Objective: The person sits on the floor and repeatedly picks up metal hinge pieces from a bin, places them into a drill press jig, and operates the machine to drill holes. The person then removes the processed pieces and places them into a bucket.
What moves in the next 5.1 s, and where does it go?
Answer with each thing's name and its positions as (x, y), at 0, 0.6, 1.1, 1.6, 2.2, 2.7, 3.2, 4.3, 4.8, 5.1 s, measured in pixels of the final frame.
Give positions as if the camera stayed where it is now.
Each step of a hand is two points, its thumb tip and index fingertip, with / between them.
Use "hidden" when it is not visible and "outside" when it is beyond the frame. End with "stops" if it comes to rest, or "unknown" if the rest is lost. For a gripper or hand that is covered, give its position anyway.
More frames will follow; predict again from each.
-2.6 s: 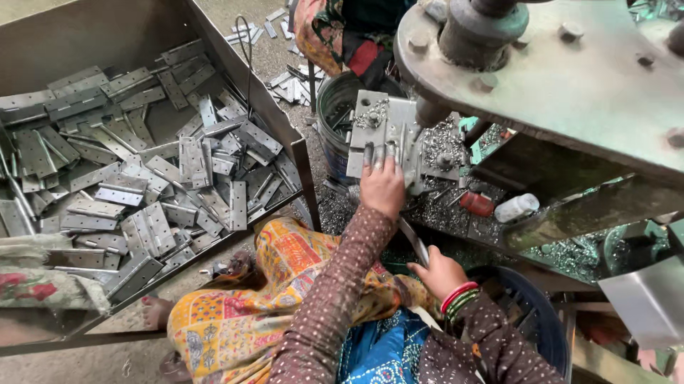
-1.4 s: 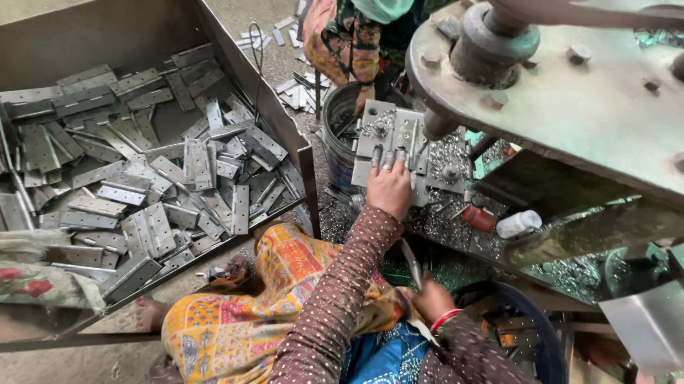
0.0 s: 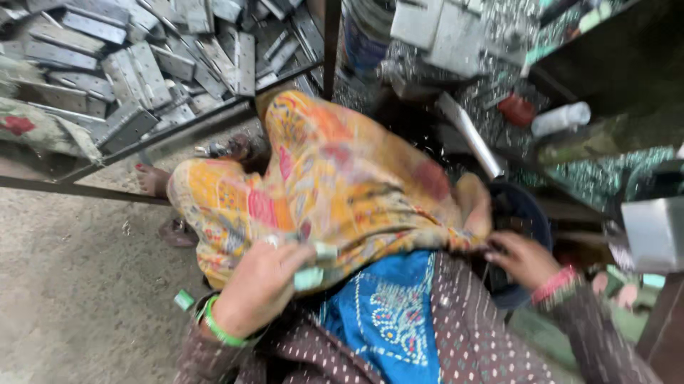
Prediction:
steel butt hinge: (219, 62) (219, 62) (219, 62) (214, 73) (401, 57) (457, 44) (462, 42) outside (460, 43) (465, 24)
metal drill press lever: (470, 137) (470, 137) (458, 140) (455, 143) (449, 143) (446, 151) (435, 166) (416, 178) (437, 157) (434, 164)
left hand: (288, 280)/(309, 258) (217, 175)/(211, 148) (247, 98)/(246, 85) (240, 103)/(235, 87) (370, 76)/(367, 54) (441, 89)/(442, 71) (441, 76)/(441, 57) (442, 38)/(441, 38) (437, 96)/(441, 78) (472, 68)/(465, 63)
right hand: (500, 249)/(500, 230) (474, 163)/(490, 135) (446, 172)/(470, 146) (439, 172)/(466, 145) (436, 168)/(461, 151) (434, 179)/(460, 166) (428, 194)/(446, 188) (409, 194)/(426, 192) (421, 187)/(445, 185) (420, 186)/(442, 187)

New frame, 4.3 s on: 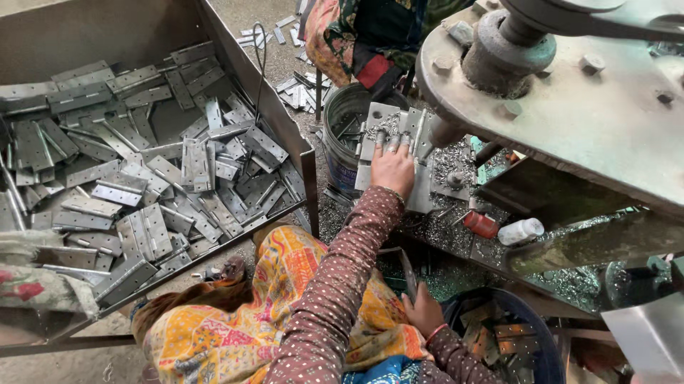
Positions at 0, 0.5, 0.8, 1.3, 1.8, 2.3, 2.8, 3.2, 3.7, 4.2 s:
steel butt hinge: (415, 134) (418, 183) (418, 175) (394, 171) (420, 174) (420, 174) (413, 150) (417, 161) (419, 149) (425, 123)
metal drill press lever: (409, 275) (423, 258) (422, 265) (422, 260) (416, 270) (413, 271) (416, 257) (411, 271) (415, 274) (428, 260)
left hand: (408, 161)/(407, 159) (410, 216)/(411, 201) (435, 196)/(428, 192) (390, 176)/(377, 155) (415, 199)/(408, 179) (410, 202)/(407, 187) (406, 184)/(402, 176) (409, 186)/(406, 176) (414, 180)/(410, 170) (423, 168)/(420, 167)
right hand: (405, 292)/(421, 288) (413, 289)/(436, 284) (413, 289)/(434, 287) (413, 286)/(435, 282) (410, 289)/(427, 285) (407, 290)/(424, 281) (409, 285)/(425, 280) (406, 289)/(421, 282) (408, 294)/(427, 284) (418, 291)/(436, 296)

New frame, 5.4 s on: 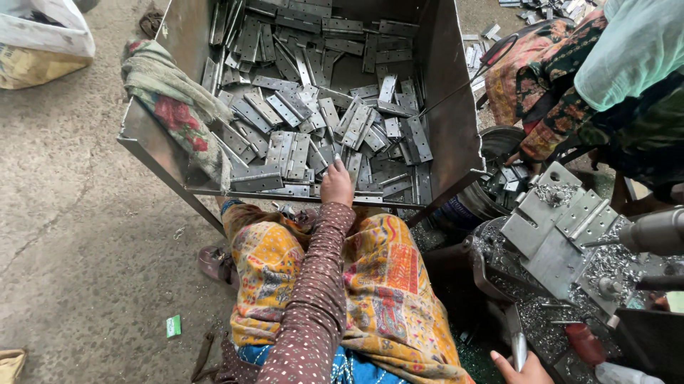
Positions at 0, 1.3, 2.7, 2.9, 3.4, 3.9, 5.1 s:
steel butt hinge: (333, 160) (570, 253) (596, 214) (586, 235) (604, 259) (569, 255) (575, 238)
metal drill press lever: (516, 333) (479, 329) (480, 328) (497, 327) (506, 330) (499, 327) (479, 328)
left hand: (342, 174)/(337, 162) (543, 266)/(543, 255) (561, 235)/(556, 234) (555, 261)/(556, 252) (583, 279)/(586, 271) (540, 268)/(547, 246) (546, 253)/(548, 242)
right hand: (488, 353)/(509, 359) (465, 340)/(489, 341) (457, 342)/(478, 347) (479, 346)/(498, 357) (486, 341)/(504, 354) (478, 343)/(499, 352) (464, 338)/(485, 338)

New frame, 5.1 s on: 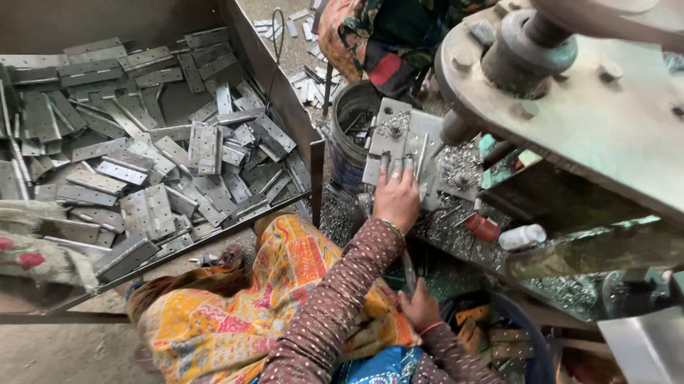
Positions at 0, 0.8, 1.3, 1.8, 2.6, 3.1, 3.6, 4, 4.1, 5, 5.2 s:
steel butt hinge: (421, 162) (421, 143) (425, 130) (414, 138) (429, 132) (429, 132) (429, 132) (429, 132) (429, 132) (429, 132) hidden
steel butt hinge: hidden hidden hidden hidden hidden (213, 201) (340, 152) (422, 184) (422, 179) (422, 168) (421, 167)
metal drill press lever: (408, 271) (410, 277) (417, 264) (421, 262) (411, 272) (433, 265) (426, 259) (426, 262) (423, 260) (420, 262) (409, 274)
left hand: (412, 185)/(410, 174) (419, 171)/(417, 164) (417, 165)/(413, 158) (415, 164)/(413, 160) (365, 175)/(356, 156) (218, 208)/(203, 195) (322, 172)/(315, 145) (417, 206)/(414, 185) (417, 197)/(414, 179) (415, 189)/(412, 180) (413, 192)/(411, 180)
right hand: (401, 287)/(418, 276) (406, 293)/(424, 290) (409, 284)/(423, 283) (414, 284)/(434, 279) (401, 288)/(414, 284) (418, 288)/(435, 288) (418, 282)/(438, 277) (415, 286)/(437, 282) (412, 286)/(432, 282) (412, 289)/(430, 283) (401, 291)/(419, 281)

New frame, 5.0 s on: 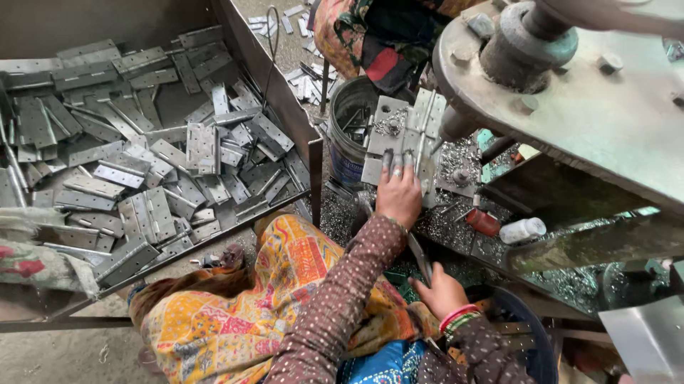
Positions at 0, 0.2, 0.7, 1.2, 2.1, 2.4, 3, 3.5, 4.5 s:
steel butt hinge: (419, 165) (419, 165) (422, 143) (421, 136) (395, 162) (420, 181) (415, 166) (421, 142) (425, 148)
metal drill press lever: (420, 259) (409, 271) (412, 267) (415, 272) (419, 262) (420, 266) (411, 270) stops
left hand: (413, 186)/(410, 178) (411, 189)/(409, 178) (417, 174)/(417, 160) (418, 165)/(418, 154) (398, 183)/(394, 172) (417, 202)/(412, 185) (409, 182)/(407, 171) (418, 177)/(415, 170) (415, 187)/(415, 174)

